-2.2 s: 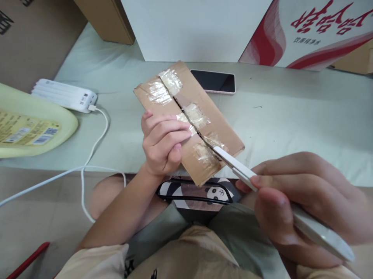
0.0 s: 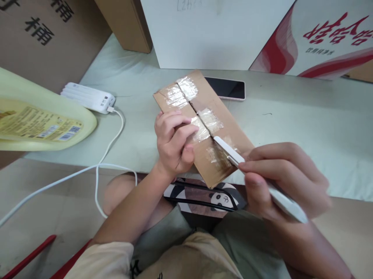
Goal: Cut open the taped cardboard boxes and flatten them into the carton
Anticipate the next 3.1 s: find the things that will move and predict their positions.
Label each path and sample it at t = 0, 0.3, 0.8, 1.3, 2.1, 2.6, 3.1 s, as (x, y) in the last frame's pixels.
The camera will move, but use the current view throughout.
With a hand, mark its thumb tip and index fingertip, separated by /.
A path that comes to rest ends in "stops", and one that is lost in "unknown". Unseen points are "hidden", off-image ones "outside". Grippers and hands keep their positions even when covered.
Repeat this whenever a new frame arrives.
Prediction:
small taped cardboard box: (203, 128) (215, 136) (240, 164) (237, 164) (239, 163) (239, 164) (236, 161)
white utility knife: (259, 178) (273, 172) (294, 163) (283, 169) (289, 169) (311, 148) (331, 130)
left hand: (190, 146)/(199, 132) (201, 155)/(207, 142) (212, 171)/(223, 145) (207, 162)/(218, 136) (207, 161)/(219, 135) (208, 161)/(219, 135) (200, 154)/(212, 129)

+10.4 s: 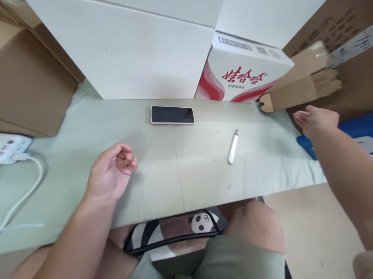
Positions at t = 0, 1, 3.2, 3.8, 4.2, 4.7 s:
small taped cardboard box: (298, 81) (298, 84) (274, 97) stops
taped cardboard box with black markings: (32, 85) (32, 85) (32, 85) (32, 85) (118, 135) (144, 178)
right hand: (303, 112)/(307, 110) (287, 97)/(287, 95) (229, 108)/(228, 103) outside (127, 167)/(120, 169) (203, 214)/(205, 226)

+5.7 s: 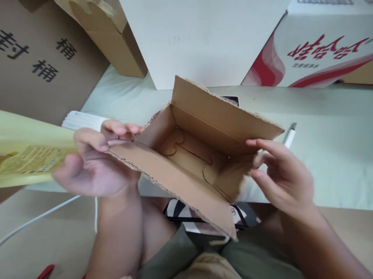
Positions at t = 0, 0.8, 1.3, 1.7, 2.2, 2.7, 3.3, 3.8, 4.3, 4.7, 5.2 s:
taped cardboard box with black markings: (192, 155) (202, 150) (171, 100) (213, 147) (200, 153) (200, 153) (201, 153) (206, 153) stops
white utility knife: (290, 136) (290, 136) (290, 136) (290, 136) (290, 136) (290, 136) (267, 139) (370, 156) (317, 231) (284, 243) (281, 247)
right hand: (246, 170)/(252, 145) (269, 160)/(274, 134) (254, 184)/(238, 139) (267, 187)/(248, 164) (244, 176)/(237, 165) (262, 150)/(253, 149) (267, 146)/(264, 134) (360, 166)/outside (280, 233)/(276, 234) (244, 202)/(254, 224) (240, 201)/(252, 226)

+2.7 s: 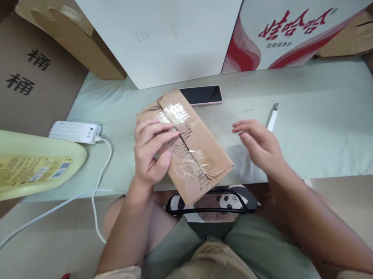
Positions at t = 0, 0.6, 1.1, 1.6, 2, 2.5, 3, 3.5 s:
white utility knife: (272, 119) (248, 124) (308, 120) (263, 193) (236, 208) (233, 212) (235, 212) (247, 209)
right hand: (239, 133)/(232, 134) (250, 130)/(246, 119) (304, 130)/(341, 115) (241, 201)/(240, 203) (217, 181)/(221, 198) (214, 181)/(219, 200) (213, 179)/(225, 201) (223, 185)/(233, 206)

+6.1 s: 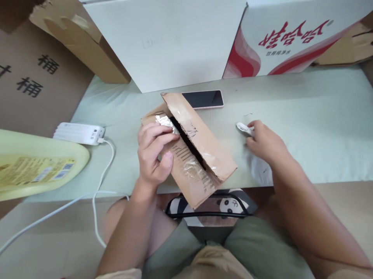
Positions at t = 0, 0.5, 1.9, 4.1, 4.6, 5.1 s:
taped cardboard box with black markings: (189, 149) (190, 148) (188, 126) (171, 124) outside outside
white utility knife: (248, 129) (270, 136) stops
left hand: (172, 152)/(181, 139) (171, 153)/(180, 139) (120, 133)/(123, 137) unknown
right hand: (250, 139)/(247, 128) (219, 149)/(209, 146) (262, 180)/(227, 121) (240, 136)/(229, 132) outside outside

